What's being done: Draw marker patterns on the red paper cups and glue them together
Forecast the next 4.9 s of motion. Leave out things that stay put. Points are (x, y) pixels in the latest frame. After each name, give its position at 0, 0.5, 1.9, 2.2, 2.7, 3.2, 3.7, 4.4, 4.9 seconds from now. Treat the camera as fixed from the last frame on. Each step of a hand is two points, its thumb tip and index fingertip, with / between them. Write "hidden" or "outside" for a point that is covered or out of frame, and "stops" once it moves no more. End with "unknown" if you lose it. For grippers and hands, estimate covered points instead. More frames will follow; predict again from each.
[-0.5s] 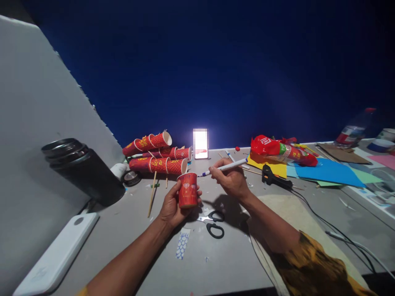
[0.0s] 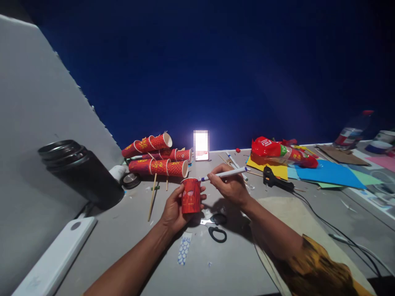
white marker with blue tip: (225, 173) (226, 172) (226, 171) (221, 178) (219, 185) (218, 186) stops
right hand: (209, 174)/(212, 180) (211, 172)/(215, 179) (212, 172)/(216, 177) (205, 182)/(208, 185) (201, 192)/(205, 193) (201, 194)/(205, 195) (202, 194)/(206, 196) stops

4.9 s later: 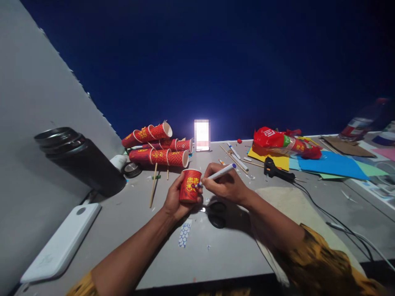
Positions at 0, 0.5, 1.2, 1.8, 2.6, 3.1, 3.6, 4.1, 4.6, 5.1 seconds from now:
red paper cup with gold emblem: (190, 187) (189, 186) (189, 185) (190, 186) (191, 183) (194, 182) (195, 180) stops
white marker with blue tip: (215, 176) (228, 162) (217, 173) (214, 176) (232, 161) (235, 159) (251, 151) (243, 155) (236, 162) (233, 169)
left hand: (185, 173)/(197, 176) (183, 172)/(198, 175) (183, 172)/(196, 174) (184, 173)/(196, 175) (186, 175)/(197, 174) (190, 178)/(197, 172) (193, 184)/(195, 169) (192, 180)/(197, 170) (197, 179)/(199, 170) (198, 182)/(201, 172)
right hand: (203, 181)/(207, 184) (212, 162)/(215, 165) (203, 177)/(206, 180) (202, 180)/(205, 183) (222, 159)/(220, 161) (230, 154)/(229, 160) (243, 145)/(244, 151) (236, 151)/(236, 156) (225, 163)/(225, 167) (218, 169)/(219, 174)

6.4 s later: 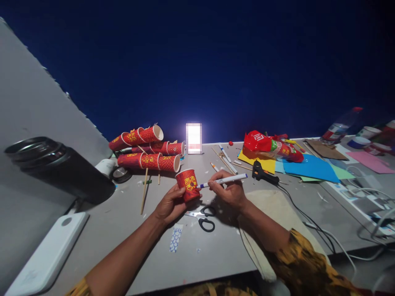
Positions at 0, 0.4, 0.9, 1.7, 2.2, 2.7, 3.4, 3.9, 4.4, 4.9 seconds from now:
white marker with blue tip: (222, 181) (225, 172) (211, 183) (210, 195) hidden hidden hidden hidden hidden hidden
left hand: (187, 189)/(191, 177) (194, 196)/(191, 178) (192, 198)/(185, 176) (186, 186)/(182, 173) (193, 202)/(189, 177) (195, 197)/(188, 178) (195, 199)/(187, 178) stops
right hand: (209, 182)/(211, 186) (215, 172)/(212, 170) (210, 188)/(205, 185) (207, 182)/(205, 183) (208, 182)/(209, 184) (207, 186)/(208, 186) (207, 190)/(212, 193) (208, 191)/(210, 197) (209, 185)/(209, 189) (206, 188)/(210, 191)

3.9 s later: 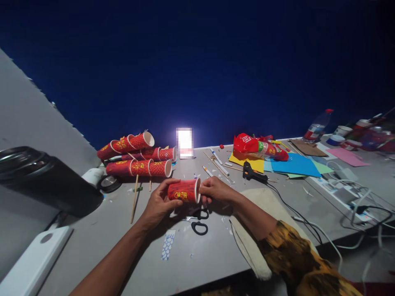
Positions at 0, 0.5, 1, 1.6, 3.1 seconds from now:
right hand: (200, 194)/(202, 200) (200, 188)/(200, 192) (198, 190)/(201, 194) (195, 192)/(198, 200) (200, 183)/(201, 186)

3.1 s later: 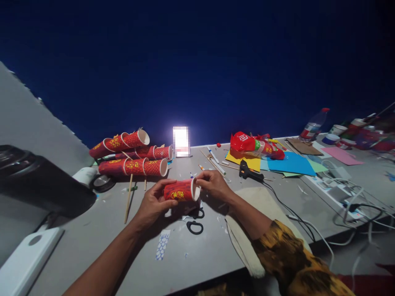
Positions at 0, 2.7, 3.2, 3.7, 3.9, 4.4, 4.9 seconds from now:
red paper cup with gold emblem: (181, 192) hidden (177, 186) (191, 179) (191, 179) hidden hidden
red plastic bag of cups: (255, 146) (251, 143) (251, 145) (250, 142) (250, 141) (248, 144) (247, 145)
right hand: (196, 182)/(197, 185) (260, 133)/(264, 130) (263, 147)/(260, 141) unknown

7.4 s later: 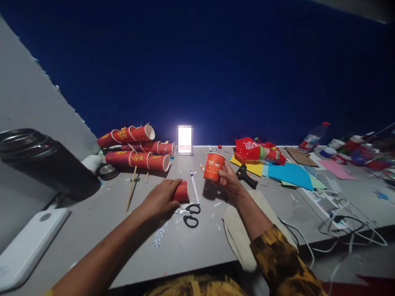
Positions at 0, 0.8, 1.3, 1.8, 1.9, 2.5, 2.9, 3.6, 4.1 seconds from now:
red paper cup with gold emblem: (180, 192) (176, 184) (176, 183) (173, 177) (173, 177) (169, 178) (169, 177) (170, 177) (176, 179)
orange-red paper cup with hearts: (214, 167) (201, 170) (198, 177) (195, 172) (196, 174) (197, 175) (199, 174) (197, 173) (201, 178)
left hand: (177, 204)/(184, 184) (174, 185)/(179, 175) (174, 184)/(177, 174) (177, 182)/(178, 177) (179, 182)/(180, 177) (188, 181)/(186, 174) (188, 180)/(184, 174) (188, 180)/(184, 172) (192, 181)/(191, 174)
right hand: (217, 173)/(216, 159) (206, 178)/(206, 183) (195, 188)/(195, 180) (191, 185)/(191, 181) (191, 185)/(191, 181) (196, 186)/(194, 180) (203, 182)/(200, 179) (207, 181)/(203, 181) (194, 187)/(201, 178)

